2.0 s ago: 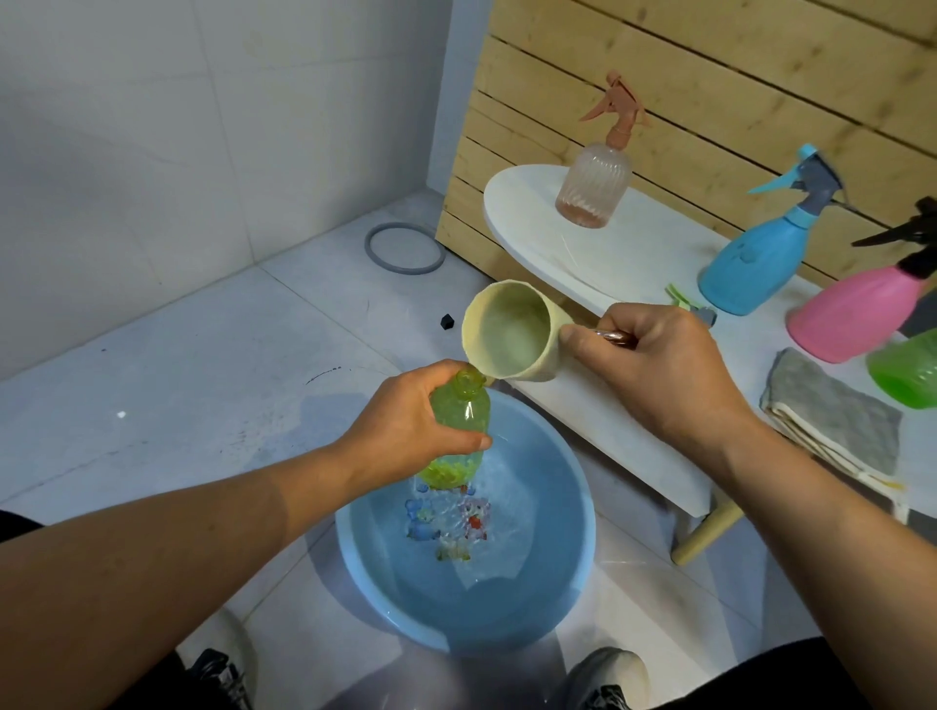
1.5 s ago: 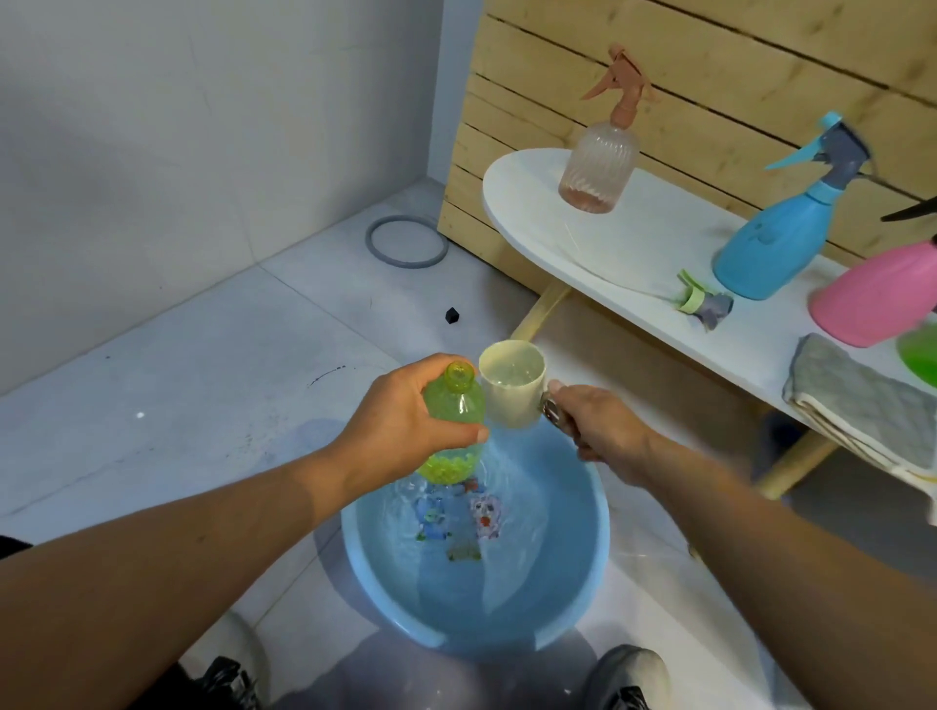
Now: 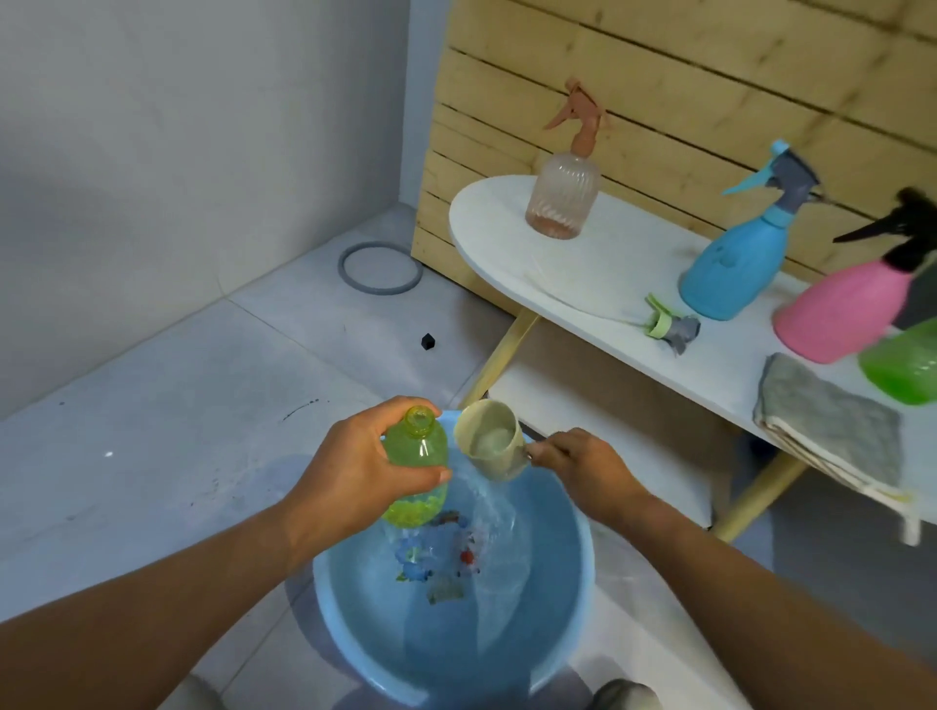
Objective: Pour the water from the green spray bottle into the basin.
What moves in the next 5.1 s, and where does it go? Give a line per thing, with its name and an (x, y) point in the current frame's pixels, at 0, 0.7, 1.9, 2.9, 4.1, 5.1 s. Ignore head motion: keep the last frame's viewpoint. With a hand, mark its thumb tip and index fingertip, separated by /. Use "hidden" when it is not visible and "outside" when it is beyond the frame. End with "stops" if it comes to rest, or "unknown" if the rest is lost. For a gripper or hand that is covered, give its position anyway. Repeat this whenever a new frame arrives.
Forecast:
yellow-green translucent bottle: (416, 466) (432, 470) (449, 417) (491, 357) (493, 378) (477, 389)
cream mug with ring handle: (492, 439) (565, 191) (542, 222) stops
grey and light green spray head: (674, 328) (674, 328) (674, 328) (674, 328) (694, 263) (618, 58)
left hand: (450, 476)/(441, 417) (470, 484)/(460, 419) (491, 420)/(479, 360) (531, 413)/(506, 340) (534, 426)/(498, 344) (511, 438)/(485, 363)
right hand: (530, 445)/(541, 473) (618, 202)/(609, 227) (444, 519)/(448, 389) (574, 367)/(570, 318) (670, 240)/(686, 246) (595, 168)/outside

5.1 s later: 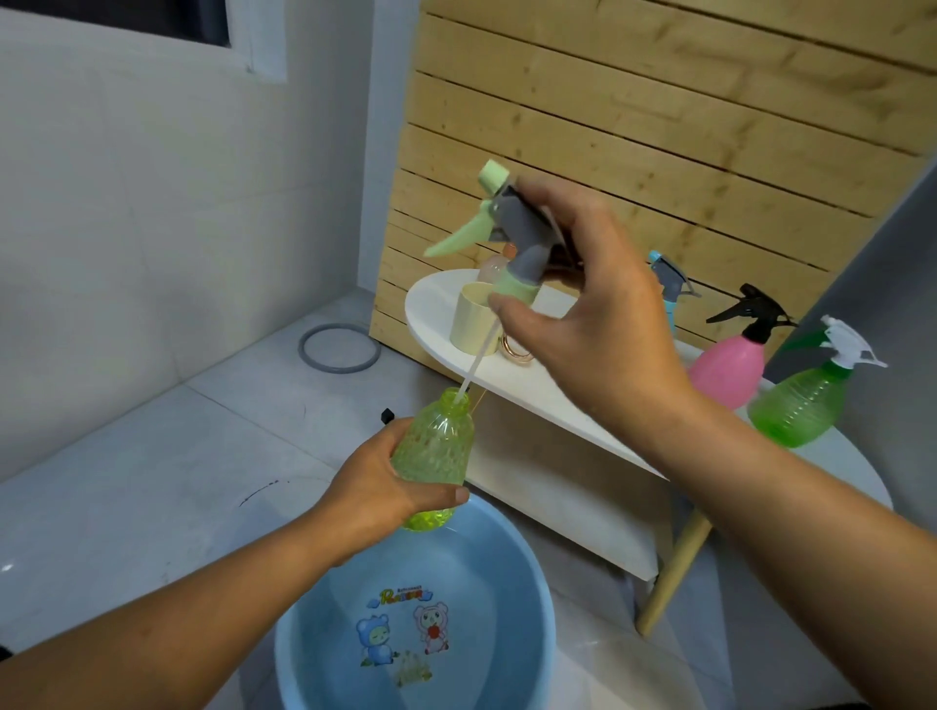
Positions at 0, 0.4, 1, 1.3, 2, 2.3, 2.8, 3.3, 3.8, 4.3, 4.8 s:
yellow-green translucent bottle: (435, 457) (445, 461) (447, 466) (467, 436) (575, 347) (584, 355) stops
grey and light green spray head: (512, 231) (457, 356) (474, 374) (483, 339) (607, 256) (611, 270) (621, 267) (614, 275) (618, 262) stops
left hand: (464, 497)/(440, 434) (481, 497)/(452, 430) (476, 500)/(451, 429) (495, 467)/(470, 400) (601, 372)/(580, 332) (616, 373)/(587, 335) (623, 268)/(568, 245) (638, 253)/(629, 243) (628, 275)/(627, 262) stops
right hand: (506, 295)/(523, 193) (445, 419)/(458, 316) (475, 424)/(477, 378) (483, 390)/(487, 333) (604, 298)/(607, 258) (607, 310)/(610, 271) (608, 300)/(630, 263) (597, 305)/(627, 255) (600, 305)/(602, 298) (603, 294)/(602, 295) (608, 297)/(606, 295)

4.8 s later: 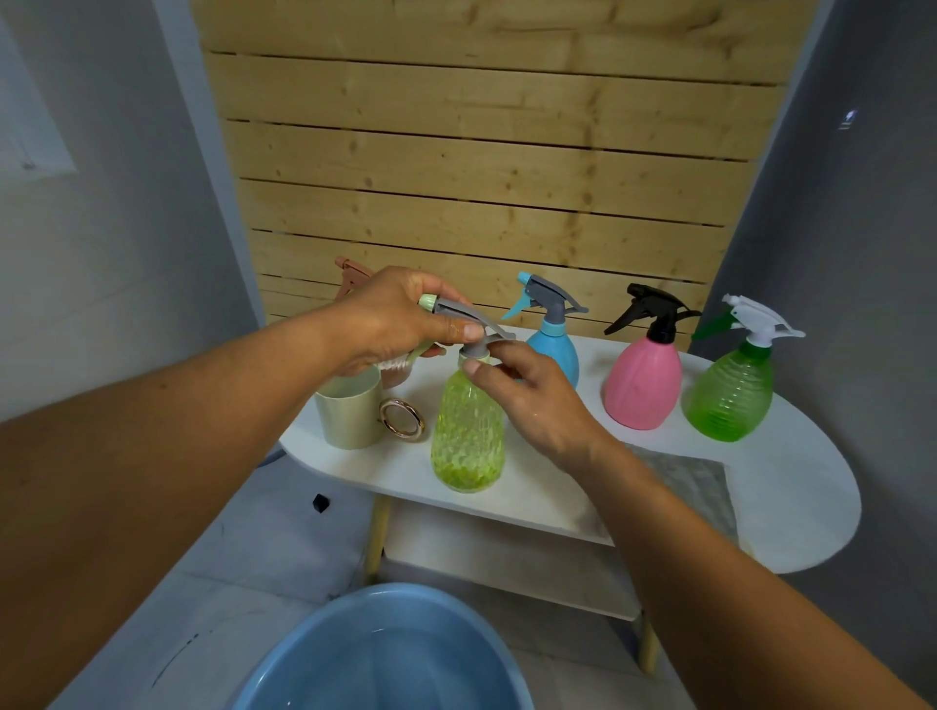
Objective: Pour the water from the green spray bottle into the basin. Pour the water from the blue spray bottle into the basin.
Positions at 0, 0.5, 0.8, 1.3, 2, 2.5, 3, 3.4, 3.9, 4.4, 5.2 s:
yellow-green translucent bottle: (468, 430) (468, 430) (468, 430) (468, 430) (468, 430) (468, 430) (464, 428) (476, 378) (451, 327) (455, 339) (451, 355)
grey and light green spray head: (466, 319) (466, 319) (467, 319) (465, 321) (466, 322) (465, 323) (452, 324) (461, 275) (446, 240) (447, 257) (448, 263)
blue plastic bottle: (555, 354) (555, 354) (555, 354) (555, 354) (555, 354) (555, 354) (555, 354) (555, 354) (555, 354) (555, 354) (482, 302)
left hand: (479, 334)/(475, 315) (481, 337)/(476, 317) (481, 337)/(475, 317) (484, 340)/(476, 318) (486, 342)/(477, 319) (490, 348)/(476, 327) (477, 368)/(418, 313) (509, 395)/(474, 348) (484, 336)/(450, 302) (476, 350)/(453, 316) (460, 351)/(420, 313)
right hand: (466, 362)/(467, 356) (466, 360)/(471, 352) (463, 355)/(466, 345) (453, 369)/(471, 353) (462, 369)/(466, 353) (448, 370)/(472, 362) (459, 327)/(462, 333) (463, 288)/(475, 287) (446, 249)/(459, 247) (446, 264)/(456, 260) (525, 304)/(553, 289)

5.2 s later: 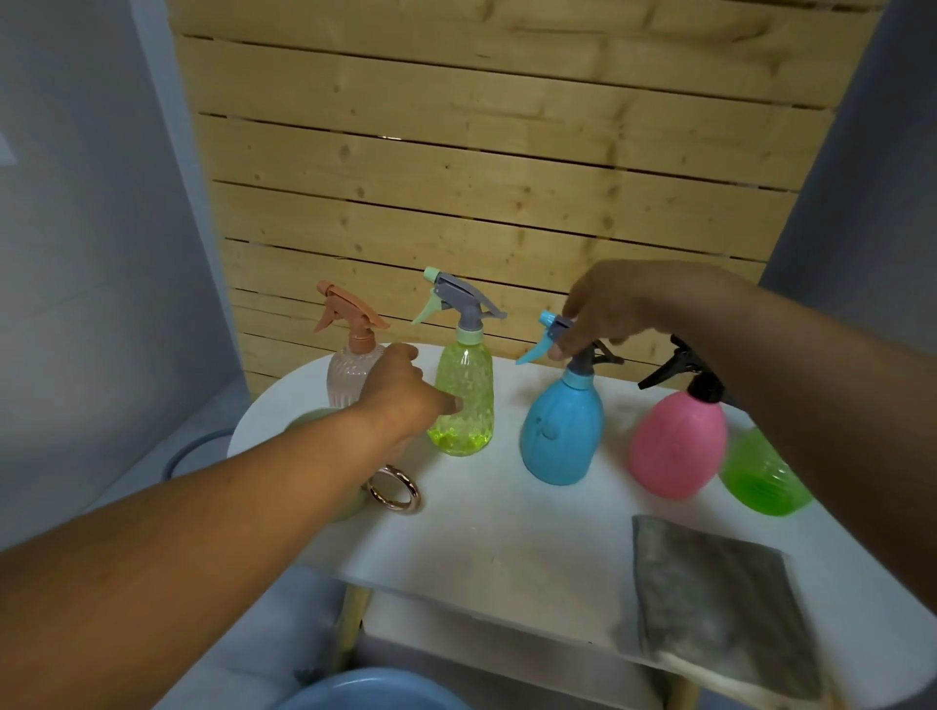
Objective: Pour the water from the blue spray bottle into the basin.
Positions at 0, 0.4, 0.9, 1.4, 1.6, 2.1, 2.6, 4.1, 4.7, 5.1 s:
blue plastic bottle: (562, 429) (569, 406) (412, 480) (275, 675) outside outside outside outside (291, 701) (317, 688)
grey and blue spray head: (568, 340) (577, 291) hidden hidden hidden hidden hidden outside (541, 608) (519, 563)
left hand: (466, 402)/(417, 351) (499, 407)/(455, 348) (428, 649)/(368, 440) outside/(198, 694) outside outside outside outside outside outside/(270, 699)
right hand: (549, 352)/(579, 333) (564, 343)/(587, 322) (395, 392)/(434, 352) outside/(295, 603) outside/(255, 694) outside outside outside/(391, 657) (506, 549)/(514, 568) (499, 546)/(498, 558)

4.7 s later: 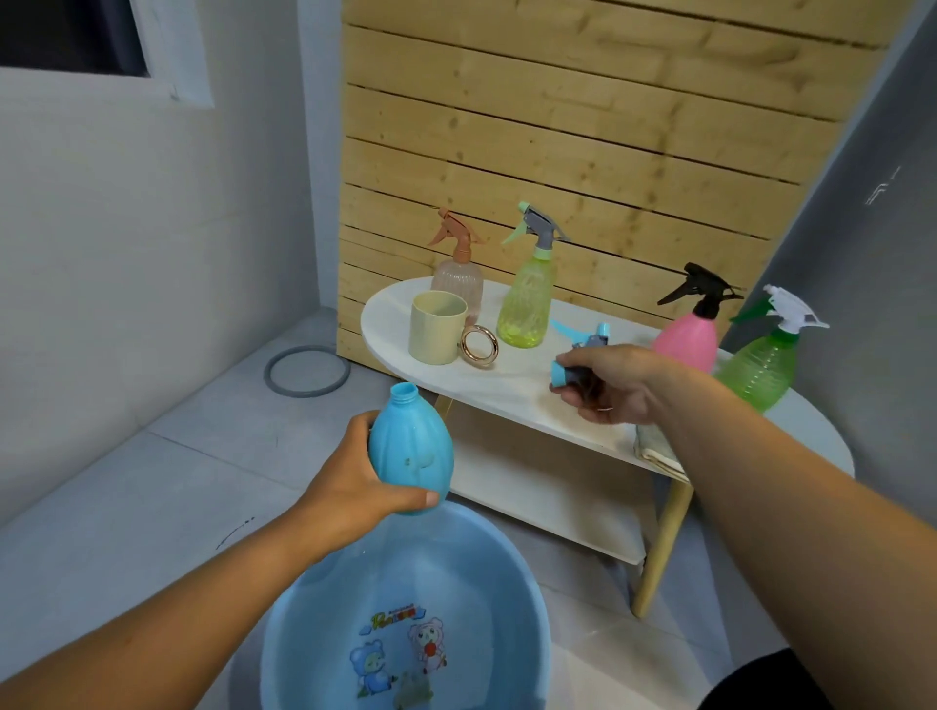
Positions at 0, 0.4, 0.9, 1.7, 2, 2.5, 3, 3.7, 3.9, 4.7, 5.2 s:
cream mug with ring handle: (436, 326) (436, 326) (436, 326) (437, 326) (435, 325) (415, 299) (399, 485) (468, 608) (453, 633) (432, 545) (438, 434)
blue plastic bottle: (411, 448) (427, 446) (430, 446) (409, 434) (399, 419) (384, 474) (358, 560) (370, 607) (360, 608) (356, 551) (376, 513)
grey and blue spray head: (583, 366) (564, 381) (551, 388) hidden hidden hidden (509, 407) stops
left hand: (439, 498)/(400, 416) (451, 495)/(418, 416) (452, 497)/(422, 415) (433, 482)/(401, 407) (422, 463)/(390, 390) (408, 528)/(372, 431) (381, 616)/(348, 523) (385, 659)/(360, 575) (381, 656)/(353, 575) (375, 600)/(346, 518) (382, 565)/(377, 467)
right hand: (559, 363)/(562, 374) (548, 383)/(545, 396) (547, 377)/(567, 397) (482, 328)/(482, 347) (471, 323)/(478, 343) (470, 290)/(474, 328) (437, 474)/(449, 510) (490, 636)/(470, 616) (485, 653)/(468, 635) (465, 536)/(486, 559) (480, 413)/(509, 425)

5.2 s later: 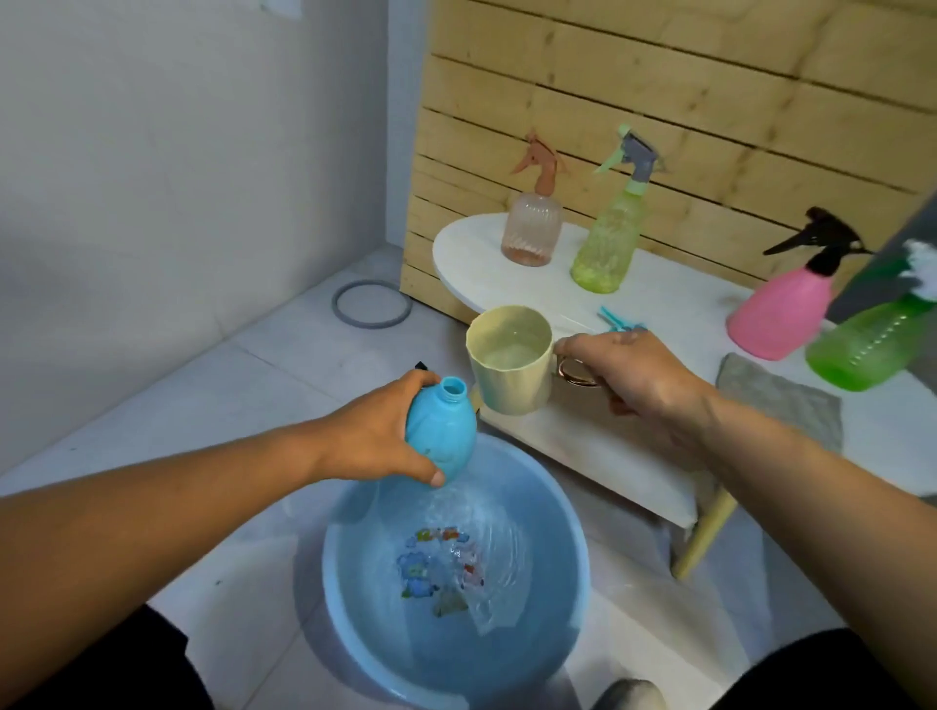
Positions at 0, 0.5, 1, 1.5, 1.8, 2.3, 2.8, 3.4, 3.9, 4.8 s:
right hand: (557, 341)/(587, 357) (562, 327)/(580, 354) (540, 334)/(586, 362) (536, 341)/(582, 370) (535, 341)/(577, 372) stops

